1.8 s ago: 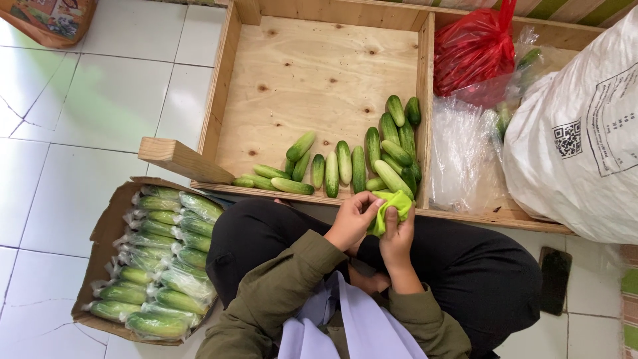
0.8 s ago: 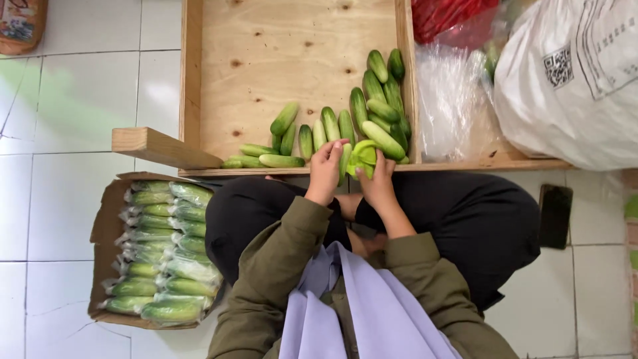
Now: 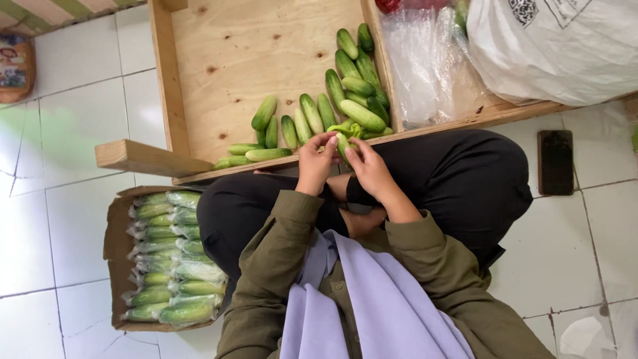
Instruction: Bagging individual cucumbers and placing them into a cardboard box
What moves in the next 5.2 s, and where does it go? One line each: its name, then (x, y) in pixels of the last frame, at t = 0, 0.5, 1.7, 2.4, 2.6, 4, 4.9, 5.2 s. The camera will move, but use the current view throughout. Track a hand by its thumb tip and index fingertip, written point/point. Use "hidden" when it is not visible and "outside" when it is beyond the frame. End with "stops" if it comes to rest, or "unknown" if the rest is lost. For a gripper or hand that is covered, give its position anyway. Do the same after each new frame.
green cucumber with pale tip: (344, 147) (362, 167) hidden (388, 151) (399, 146) (384, 124) (378, 118) (377, 122)
clear plastic bag: hidden hidden (409, 69) (402, 73) (387, 94) (314, 137) (325, 133) (327, 136)
left hand: (334, 137)/(336, 131) (396, 117)/(397, 115) (405, 99)/(407, 100) (368, 133)/(364, 131) (364, 153)/(359, 149) (318, 142)/(306, 117) (323, 144)/(319, 131) (326, 148)/(320, 125)
right hand: (345, 148)/(349, 139) (362, 175)/(365, 172) (353, 183)/(357, 181) (389, 148)/(379, 148) (386, 143)/(387, 142) (372, 150)/(404, 127) (379, 127)/(401, 103) (379, 132)/(404, 100)

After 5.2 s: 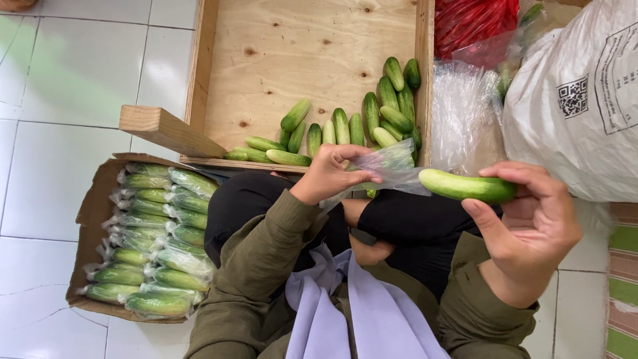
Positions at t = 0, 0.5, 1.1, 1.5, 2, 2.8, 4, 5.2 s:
green cucumber with pale tip: (467, 186) (399, 169) (370, 177) (370, 179) (361, 173) (357, 166) (340, 181) (332, 174)
clear plastic bag: (384, 172) (388, 176) (375, 183) (384, 174) (375, 113) (386, 111) (338, 128) (329, 122)
left hand: (380, 183)/(380, 159) (384, 191)/(392, 167) (392, 190)/(387, 179) (395, 202)/(394, 172) (378, 162)/(377, 144) (374, 169)/(366, 140) (366, 169)/(366, 149) (349, 153)/(349, 141)
right hand: (466, 197)/(505, 176) (393, 176)/(407, 153) (383, 168)/(387, 159) (397, 161)/(403, 166) (403, 171)/(425, 142) (356, 188)/(365, 191) (352, 191)/(359, 187) (355, 179)/(356, 176)

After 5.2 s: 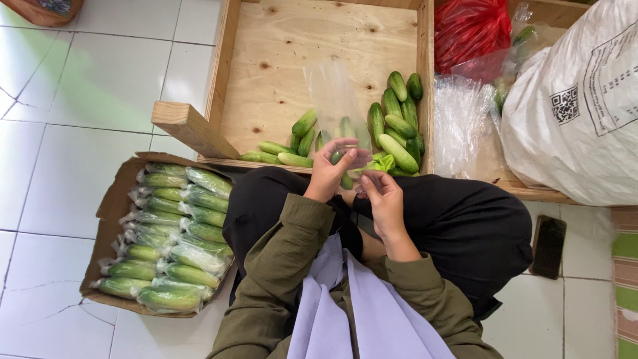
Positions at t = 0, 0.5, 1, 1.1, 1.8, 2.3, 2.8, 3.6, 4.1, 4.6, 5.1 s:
green cucumber with pale tip: (341, 169) (355, 169) (349, 161) (348, 161) (360, 156) (363, 158) (347, 176) (355, 198) (357, 216) (364, 224) (363, 223)
clear plastic bag: (339, 122) (348, 124) (341, 115) (341, 115) (354, 116) (351, 120) (347, 134) (390, 165) (389, 185) (384, 194) (390, 196)
left hand: (357, 149)/(357, 139) (368, 163)/(363, 128) (355, 147)/(356, 131) (354, 147)/(355, 132) (364, 154)/(363, 132) (370, 153)/(368, 133) (354, 144)/(358, 149) (382, 177)/(374, 192) (381, 193)/(369, 207) (377, 201)/(380, 213) (379, 199)/(376, 214)
right hand: (362, 176)/(363, 174) (381, 170)/(380, 166) (355, 180)/(360, 169) (352, 180)/(359, 169) (370, 170)/(374, 165) (364, 172)/(375, 161) (353, 182)/(350, 179) (407, 143)/(408, 140) (379, 198)/(376, 183) (446, 170)/(448, 165) (410, 183)/(409, 177)

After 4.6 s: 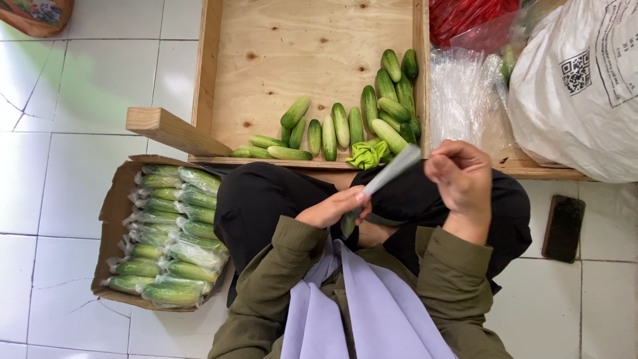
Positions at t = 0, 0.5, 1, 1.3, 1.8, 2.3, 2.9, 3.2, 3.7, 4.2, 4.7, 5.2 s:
green cucumber with pale tip: (350, 218) (350, 217) (350, 198) (385, 234) (391, 184) (377, 190) (362, 197) (365, 195) (355, 196) (340, 192) (349, 204) (356, 206)
clear plastic bag: (370, 186) (373, 189) (382, 185) (395, 205) (387, 174) (353, 153) (362, 185) (362, 184) (355, 187) (342, 183) (351, 196) (360, 199)
left hand: (363, 195)/(367, 206) (365, 192)/(363, 208) (367, 191)/(370, 184) (394, 215)/(392, 208) (389, 153)/(380, 154) (361, 153)/(355, 153) (372, 183)/(357, 175) (366, 184)/(357, 179) (356, 182)/(354, 176) (341, 160)/(341, 154) (355, 176)/(361, 166) (359, 168)/(374, 206)
right hand: (430, 159)/(433, 153) (390, 176)/(389, 169) (410, 176)/(415, 177) (427, 170)/(432, 159) (361, 167)/(359, 159) (358, 171)/(356, 165) (370, 168)/(377, 162) (378, 168)/(368, 156) (356, 181)/(355, 162) (347, 174)/(353, 169) (363, 173)/(362, 170) (377, 171)/(376, 169)

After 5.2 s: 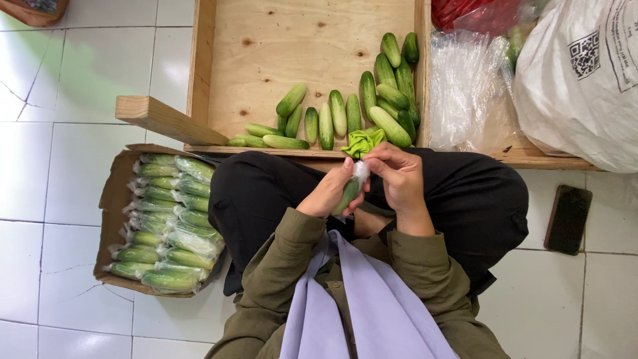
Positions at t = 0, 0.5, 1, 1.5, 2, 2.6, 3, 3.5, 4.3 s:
lime green cloth: (363, 143) (363, 143) (363, 143) (363, 143) (363, 143) (363, 143) (363, 143) (363, 143) (381, 139)
green cucumber with pale tip: (347, 195) (347, 191) (331, 170) (269, 171) (155, 215) (146, 234) (142, 237) hidden hidden
clear plastic bag: (351, 188) (351, 179) (322, 160) (260, 166) (143, 216) (139, 234) (135, 236) hidden hidden
left hand: (350, 156)/(365, 195) (347, 159)/(364, 184) (304, 150)/(329, 142) (235, 171)/(246, 160) (145, 241)/(136, 245) (156, 253)/(135, 247) (155, 253)/(135, 243) (168, 219)/(146, 210) (367, 130)/(367, 122)
right hand: (369, 160)/(369, 158) (381, 143)/(378, 133) (329, 190)/(336, 161) (282, 184)/(282, 163) (164, 224)/(163, 205) (157, 239)/(150, 237) (162, 238)/(151, 232) (236, 158)/(227, 154) (358, 161)/(362, 148)

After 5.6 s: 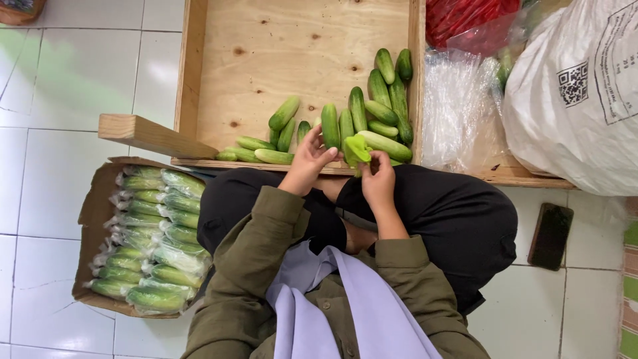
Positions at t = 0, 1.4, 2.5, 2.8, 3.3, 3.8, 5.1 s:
lime green cloth: (357, 151) (337, 159) (366, 159) (355, 158) (363, 162) (340, 163) (349, 156)
green cucumber: (330, 127) (331, 138) (351, 186) (346, 184) (349, 188) (332, 169) (337, 172)
left hand: (338, 149)/(329, 122) (318, 146)/(331, 137) (353, 166)/(357, 171) (341, 160)/(351, 165) (351, 165)/(352, 163) (325, 143)/(334, 148) (330, 147)/(340, 141)
right hand: (362, 162)/(367, 155) (342, 175)/(337, 161) (370, 157)/(373, 145) (358, 158)/(369, 140) (362, 161)/(364, 153) (332, 175)/(349, 153) (346, 166)/(353, 144)

